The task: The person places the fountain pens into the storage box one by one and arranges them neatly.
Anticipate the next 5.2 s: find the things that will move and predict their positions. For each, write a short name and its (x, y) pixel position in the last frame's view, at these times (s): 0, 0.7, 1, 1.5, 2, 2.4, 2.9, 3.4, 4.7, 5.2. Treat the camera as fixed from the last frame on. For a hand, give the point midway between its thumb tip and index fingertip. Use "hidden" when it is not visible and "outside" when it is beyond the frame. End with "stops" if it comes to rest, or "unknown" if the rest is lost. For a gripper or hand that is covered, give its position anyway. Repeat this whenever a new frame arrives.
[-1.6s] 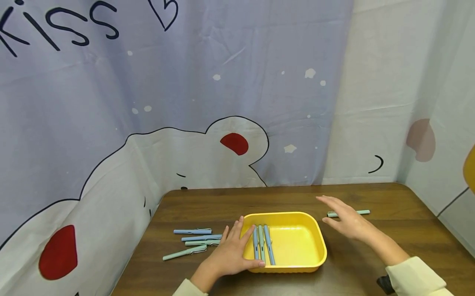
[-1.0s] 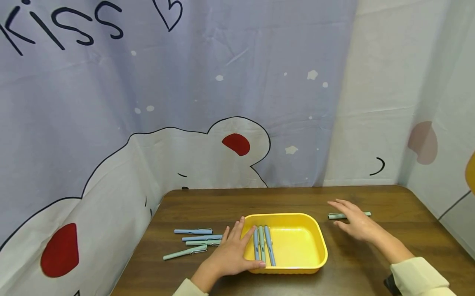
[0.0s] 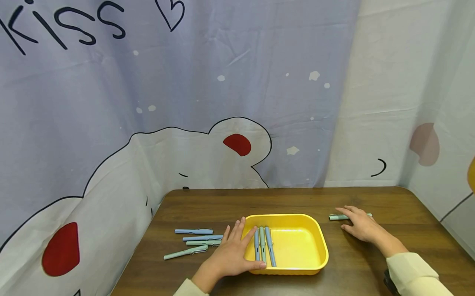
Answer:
mint green fountain pen: (349, 216) (349, 218) (347, 221) (345, 220) (341, 217) (338, 225) (335, 227) (329, 228) (299, 232) (293, 235)
right hand: (334, 216) (335, 218) (336, 221) (334, 218) (330, 216) (324, 217) (324, 218) (319, 218) (292, 218) (286, 221)

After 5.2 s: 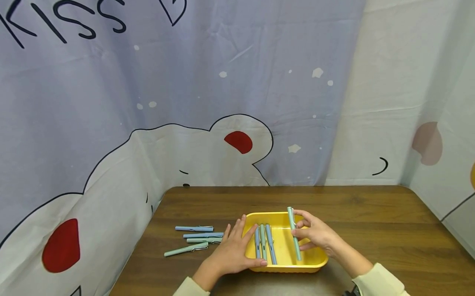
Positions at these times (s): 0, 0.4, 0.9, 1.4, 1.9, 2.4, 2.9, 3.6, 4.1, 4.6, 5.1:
mint green fountain pen: (294, 234) (291, 237) (287, 241) (284, 242) (282, 242) stops
right hand: (287, 220) (284, 225) (280, 229) (277, 232) (276, 234) (274, 235) (272, 235) (278, 235) (286, 227) (297, 227) (302, 232)

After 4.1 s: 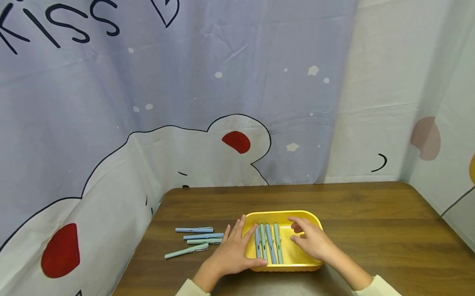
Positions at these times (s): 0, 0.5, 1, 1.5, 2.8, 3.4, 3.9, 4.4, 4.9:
mint green fountain pen: (186, 252) (186, 252) (186, 252) (186, 252) (186, 252) (186, 252) (195, 253) (195, 255) (198, 261)
right hand: (286, 226) (296, 226) (301, 231) (301, 235) (304, 235) stops

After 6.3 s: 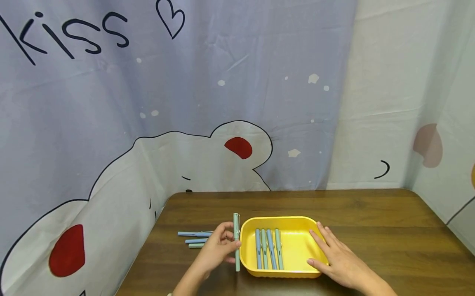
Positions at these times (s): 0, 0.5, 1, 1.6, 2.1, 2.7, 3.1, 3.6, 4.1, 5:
mint green fountain pen: (237, 242) (253, 239) (268, 239) (284, 240) (293, 244) (301, 246) (305, 248) stops
left hand: (237, 231) (251, 227) (268, 229) (282, 232) (292, 236) (300, 242) (304, 246) (304, 246) (303, 249) (275, 234)

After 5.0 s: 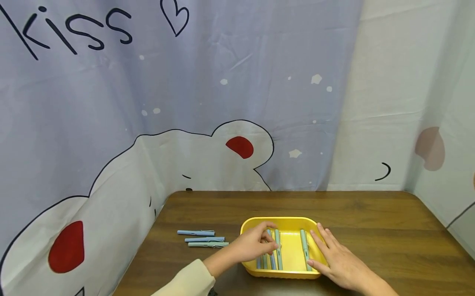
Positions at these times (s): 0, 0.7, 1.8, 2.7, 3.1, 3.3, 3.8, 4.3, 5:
mint green fountain pen: (209, 244) (209, 244) (209, 244) (211, 242) (212, 246) (212, 249) (215, 245) (220, 245) (231, 240)
left hand: (276, 234) (234, 228) (208, 245) (208, 245) (209, 248) (210, 249) (213, 247) (220, 240) (230, 236)

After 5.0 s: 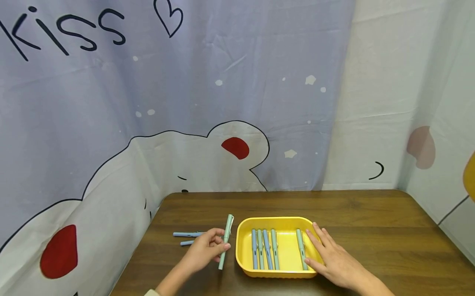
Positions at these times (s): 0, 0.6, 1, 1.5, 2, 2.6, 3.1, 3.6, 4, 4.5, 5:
mint green fountain pen: (226, 242) (237, 241) (250, 239) (264, 238) (274, 240) (283, 244) (287, 245) (293, 247) stops
left hand: (227, 237) (238, 235) (250, 232) (264, 231) (273, 233) (283, 238) (286, 242) (292, 245) (294, 249) (294, 252) (292, 247)

